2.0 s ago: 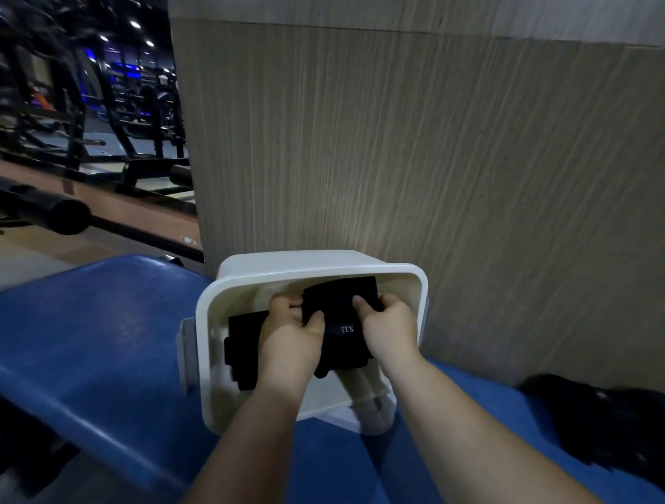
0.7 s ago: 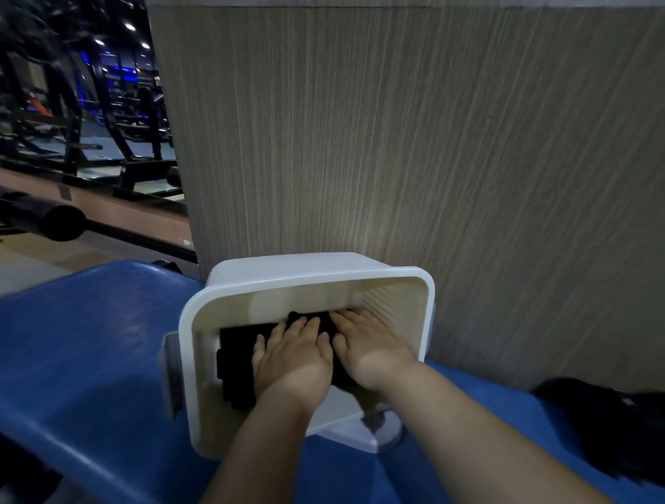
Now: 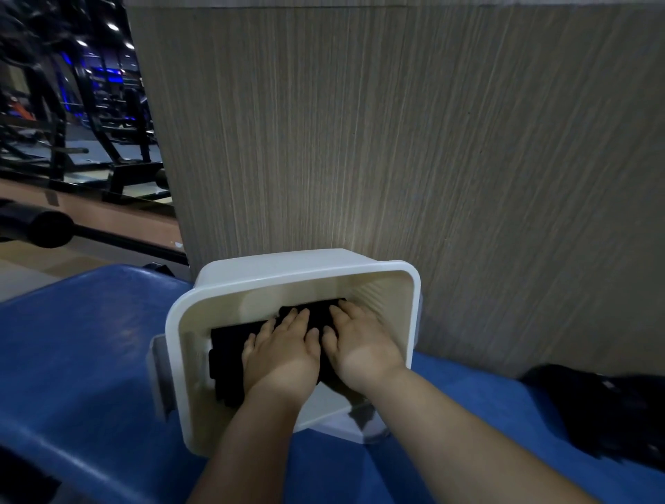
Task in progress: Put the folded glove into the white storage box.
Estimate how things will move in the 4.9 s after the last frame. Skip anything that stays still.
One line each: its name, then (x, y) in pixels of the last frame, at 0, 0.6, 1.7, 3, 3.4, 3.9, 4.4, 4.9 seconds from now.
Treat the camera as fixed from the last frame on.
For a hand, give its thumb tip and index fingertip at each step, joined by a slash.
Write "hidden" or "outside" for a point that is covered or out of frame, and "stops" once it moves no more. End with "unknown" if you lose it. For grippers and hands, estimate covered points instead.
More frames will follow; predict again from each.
folded black glove: (574, 403) (574, 403) (575, 396) (385, 390) (303, 354) (271, 329) (266, 332) (262, 330)
left hand: (310, 321)/(304, 299) (394, 383)/(389, 371) (600, 406)/(584, 425) (387, 377)/(357, 371) (277, 335)/(250, 334) (244, 314)/(230, 315) (255, 334)/(237, 302) (286, 322)/(289, 307)
right hand: (325, 322)/(330, 299) (455, 390)/(442, 375) (638, 458)/(619, 421) (405, 370)/(407, 372) (328, 325)/(333, 343) (283, 300)/(300, 300) (280, 311)/(296, 314) (302, 318)/(295, 300)

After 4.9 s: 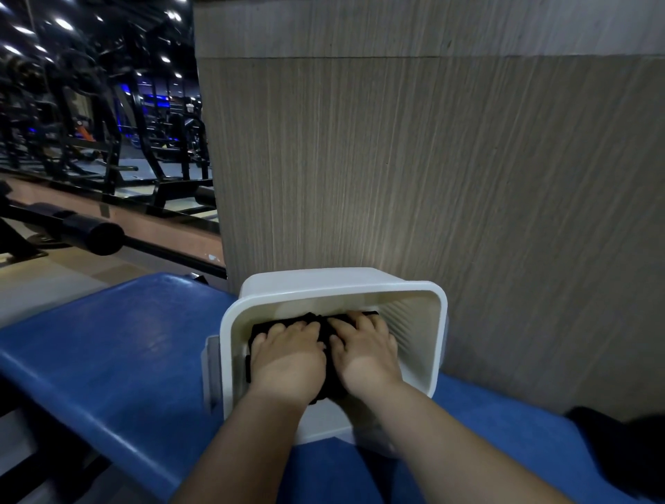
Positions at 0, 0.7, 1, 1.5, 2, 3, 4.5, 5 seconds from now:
folded black glove: (294, 341) (276, 345) stops
folded black glove: (652, 442) (652, 442) (652, 442) (652, 442) (652, 442) (641, 436) (399, 406) (364, 337)
left hand: (318, 333)/(321, 320) (314, 347)/(313, 319) (314, 348)/(314, 322) (334, 336)/(335, 320) (496, 426)/(498, 445) outside (397, 390)/(402, 380) (343, 319)/(320, 312)
right hand: (332, 331)/(326, 313) (343, 334)/(347, 314) (336, 335)/(339, 313) (355, 331)/(348, 312) (551, 438)/(533, 414) outside (440, 403)/(418, 388) (382, 313)/(396, 316)

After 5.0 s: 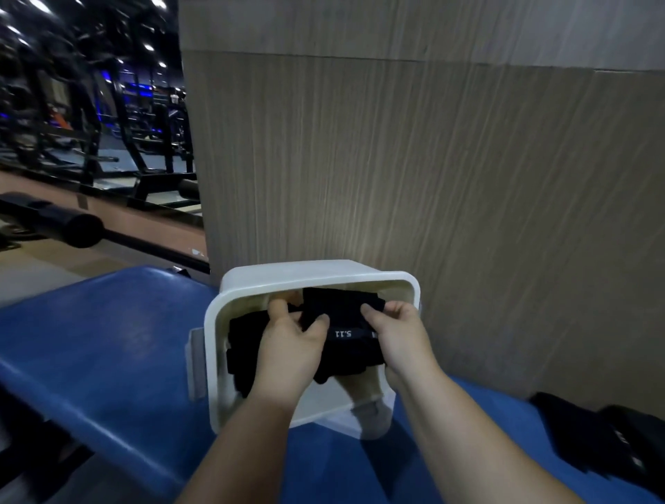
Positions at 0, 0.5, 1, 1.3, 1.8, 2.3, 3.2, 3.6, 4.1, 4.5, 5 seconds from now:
folded black glove: (344, 328) (329, 319) (325, 319) (323, 319) (320, 324) (326, 314) stops
folded black glove: (577, 431) (577, 431) (577, 431) (577, 431) (577, 431) (577, 431) (577, 431) (577, 431) (575, 429) (527, 432) (404, 422)
left hand: (322, 308)/(299, 302) (308, 305)/(302, 304) (314, 313)/(309, 314) (311, 317)/(309, 306) (315, 328)/(308, 306) (314, 325)/(303, 299) (543, 440)/(530, 427) (565, 419)/(536, 429) (556, 437)/(560, 452) (514, 438)/(498, 423) (382, 390)/(398, 387)
right hand: (359, 304)/(373, 307) (347, 293)/(350, 292) (338, 300)/(340, 288) (331, 315)/(331, 297) (337, 316)/(332, 297) (335, 305)/(335, 294) (607, 466)/(589, 424) (611, 476)/(592, 420) (622, 487)/(587, 424) (563, 466)/(522, 430) (419, 407)/(435, 365)

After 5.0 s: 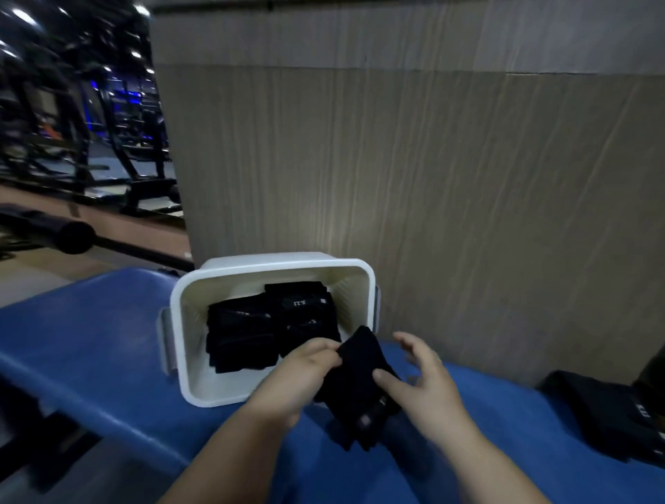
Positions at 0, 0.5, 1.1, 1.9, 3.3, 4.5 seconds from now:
folded black glove: (359, 387) (289, 343) (255, 309) (249, 313) (236, 309) (236, 309)
left hand: (337, 359)/(352, 356) (267, 313)/(270, 311) (234, 297)/(220, 282) (234, 320)/(238, 288) (260, 311)/(255, 293) (434, 368)/(434, 357)
right hand: (369, 372)/(385, 336) (292, 314)/(297, 301) (266, 273)/(282, 286) (261, 303)/(265, 290) (268, 312)/(275, 291) (470, 373)/(444, 353)

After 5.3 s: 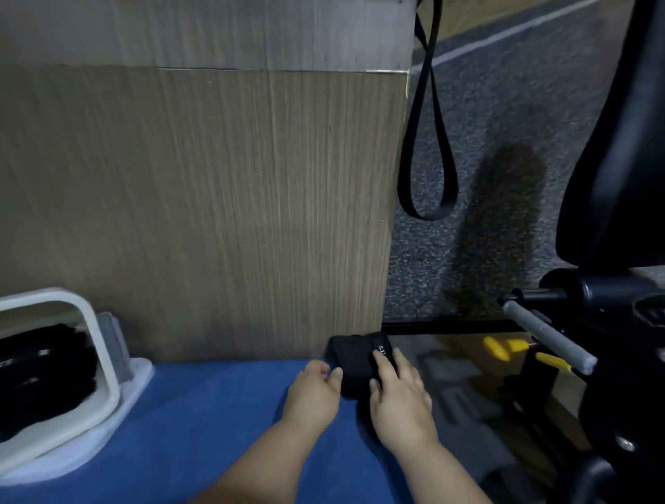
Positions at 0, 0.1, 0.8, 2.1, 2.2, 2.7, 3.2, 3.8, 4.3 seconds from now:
folded black glove: (361, 360) (359, 360) (359, 353) outside outside outside outside outside (4, 362)
left hand: (335, 366)/(326, 366) (341, 362)/(332, 366) (341, 354)/(340, 353) outside outside outside outside outside outside
right hand: (373, 375)/(377, 345) (373, 376)/(375, 348) (380, 360)/(384, 345) (23, 376)/(24, 382) (5, 366)/(6, 370) (2, 328)/outside (18, 321)/(20, 320) outside outside/(36, 325)

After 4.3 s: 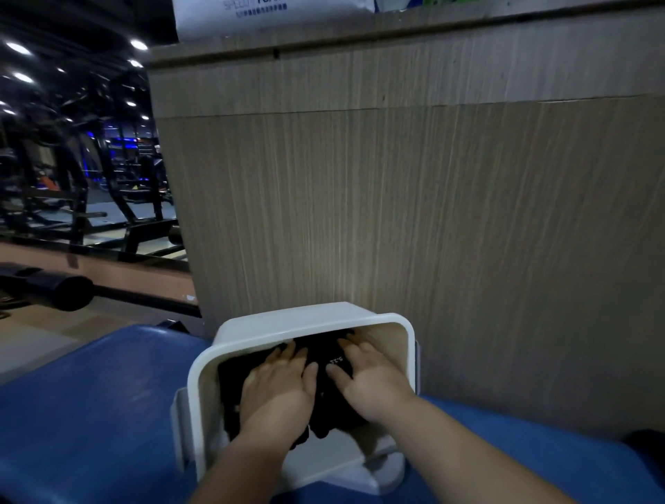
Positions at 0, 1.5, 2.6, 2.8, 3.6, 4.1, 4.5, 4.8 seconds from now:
folded black glove: (326, 364) (327, 345) (327, 345) (327, 345) (327, 345) (327, 345) hidden hidden
folded black glove: (649, 453) (649, 453) (614, 451) (605, 456) (443, 439) (312, 387) (271, 365) (272, 361)
left hand: (311, 355)/(308, 336) (515, 463)/(500, 462) outside/(649, 470) outside/(623, 458) (434, 441)/(440, 426) (292, 397)/(266, 394) (257, 378)/(237, 355) (254, 382)/(235, 360)
right hand: (328, 360)/(337, 332) (591, 471)/(566, 441) outside outside (500, 445)/(485, 443) (332, 381)/(325, 381) (283, 349)/(283, 352) (284, 376)/(297, 346)

